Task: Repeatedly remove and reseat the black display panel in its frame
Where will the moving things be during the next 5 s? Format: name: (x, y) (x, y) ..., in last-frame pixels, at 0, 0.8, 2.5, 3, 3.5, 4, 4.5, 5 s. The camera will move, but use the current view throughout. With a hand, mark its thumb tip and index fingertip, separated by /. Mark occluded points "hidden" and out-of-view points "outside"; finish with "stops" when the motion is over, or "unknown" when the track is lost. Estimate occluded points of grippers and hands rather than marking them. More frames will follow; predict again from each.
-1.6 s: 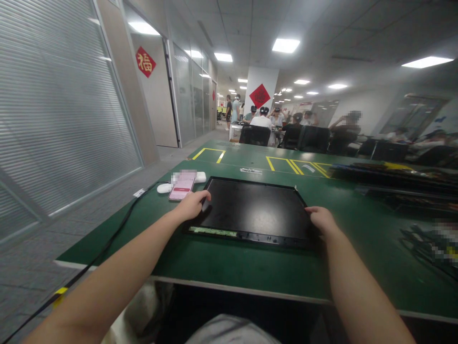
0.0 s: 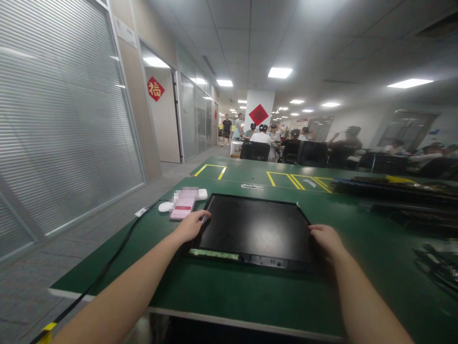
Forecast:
black display panel: (257, 226) (255, 221) (258, 211) (272, 211) (324, 205) (335, 215) stops
left hand: (198, 222)/(211, 216) (211, 213)/(209, 204) (209, 206)/(211, 192) (208, 205)/(213, 204) (215, 225)/(217, 218) (216, 229)/(218, 223) stops
right hand: (312, 234)/(306, 230) (313, 233)/(307, 230) (309, 221)/(309, 219) (329, 214)/(330, 214) (352, 218)/(355, 219) (357, 229)/(367, 231) (342, 232)/(346, 226) (339, 231)/(345, 227)

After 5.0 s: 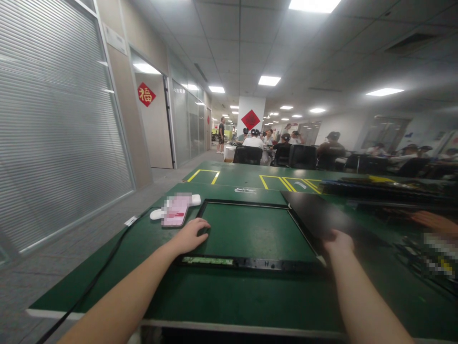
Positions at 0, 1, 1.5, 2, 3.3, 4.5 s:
black display panel: (327, 218) hidden hidden (266, 210) (243, 214) (248, 221)
left hand: (210, 235)/(213, 230) (208, 229)/(209, 212) (205, 214)/(203, 204) (201, 213)/(202, 206) (196, 212)/(195, 200) (204, 220)/(203, 210)

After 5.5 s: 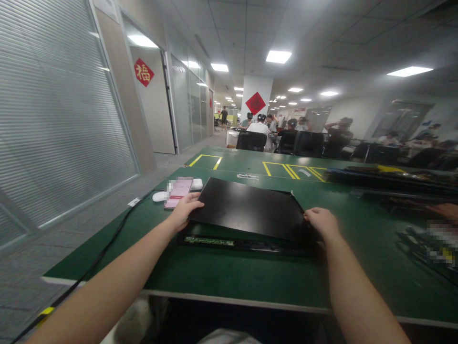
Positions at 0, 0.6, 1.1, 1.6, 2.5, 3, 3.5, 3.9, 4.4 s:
left hand: (205, 205)/(203, 195) (204, 204)/(202, 195) (204, 203)/(204, 194) (206, 205)/(210, 193) (205, 203)/(205, 193) (207, 204)/(206, 194) (209, 213)/(207, 207) (206, 213)/(203, 206) (205, 214)/(204, 208)

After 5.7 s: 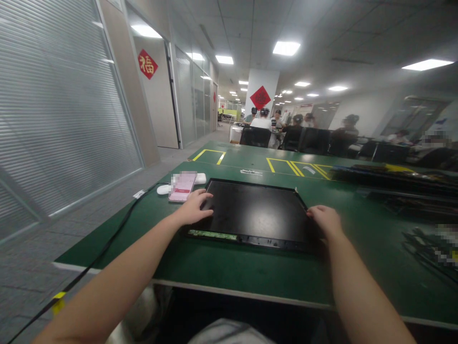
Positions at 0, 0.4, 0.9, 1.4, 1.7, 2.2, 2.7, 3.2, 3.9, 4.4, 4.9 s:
left hand: (212, 212)/(212, 197) (210, 228)/(219, 209) (206, 229)/(219, 208) (207, 229)/(221, 211) (206, 228)/(221, 212) (209, 211)/(212, 202) (202, 204)/(206, 204) (197, 203)/(206, 201) (198, 204)/(208, 197) (199, 200)/(209, 191) (206, 193)/(204, 187)
right hand: (311, 210)/(308, 213) (297, 211)/(292, 206) (295, 215)/(289, 211) (295, 214)/(290, 212) (296, 214)/(291, 213) (307, 209)/(301, 206) (308, 215)/(305, 212) (311, 221)/(304, 214) (310, 220)/(303, 214) stops

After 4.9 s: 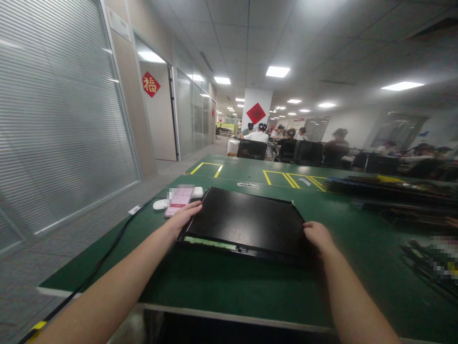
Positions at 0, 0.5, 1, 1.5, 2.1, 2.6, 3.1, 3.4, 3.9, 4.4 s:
black display panel: (250, 220) (249, 221) (250, 219) (252, 213) (254, 202) (289, 205) (318, 207) (322, 210) (327, 213) (328, 215)
left hand: (203, 207)/(201, 201) (207, 216)/(208, 206) (209, 212)/(210, 201) (208, 209)/(210, 194) (196, 200)/(198, 187) (211, 216)/(210, 207) (212, 232)/(214, 218) stops
right hand: (307, 231)/(301, 227) (306, 231)/(301, 227) (305, 230)/(301, 228) (303, 221)/(304, 219) (313, 208)/(305, 206) unknown

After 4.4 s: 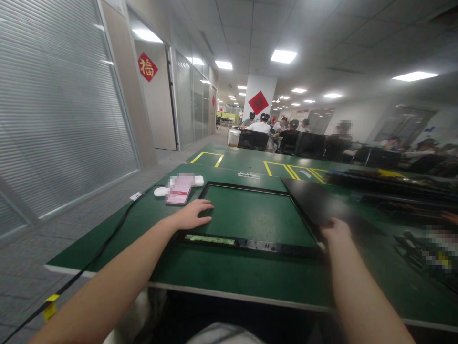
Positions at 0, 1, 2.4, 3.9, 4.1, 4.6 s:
black display panel: (326, 206) (308, 189) (243, 199) (250, 206) stops
left hand: (213, 220)/(215, 210) (212, 207)/(212, 196) (190, 192)/(195, 184) (208, 204)/(205, 198) (208, 204)/(206, 199) (209, 206)/(209, 193)
right hand: (327, 218)/(330, 211) (326, 201)/(329, 200) (305, 209)/(302, 205) (309, 214)/(306, 210) stops

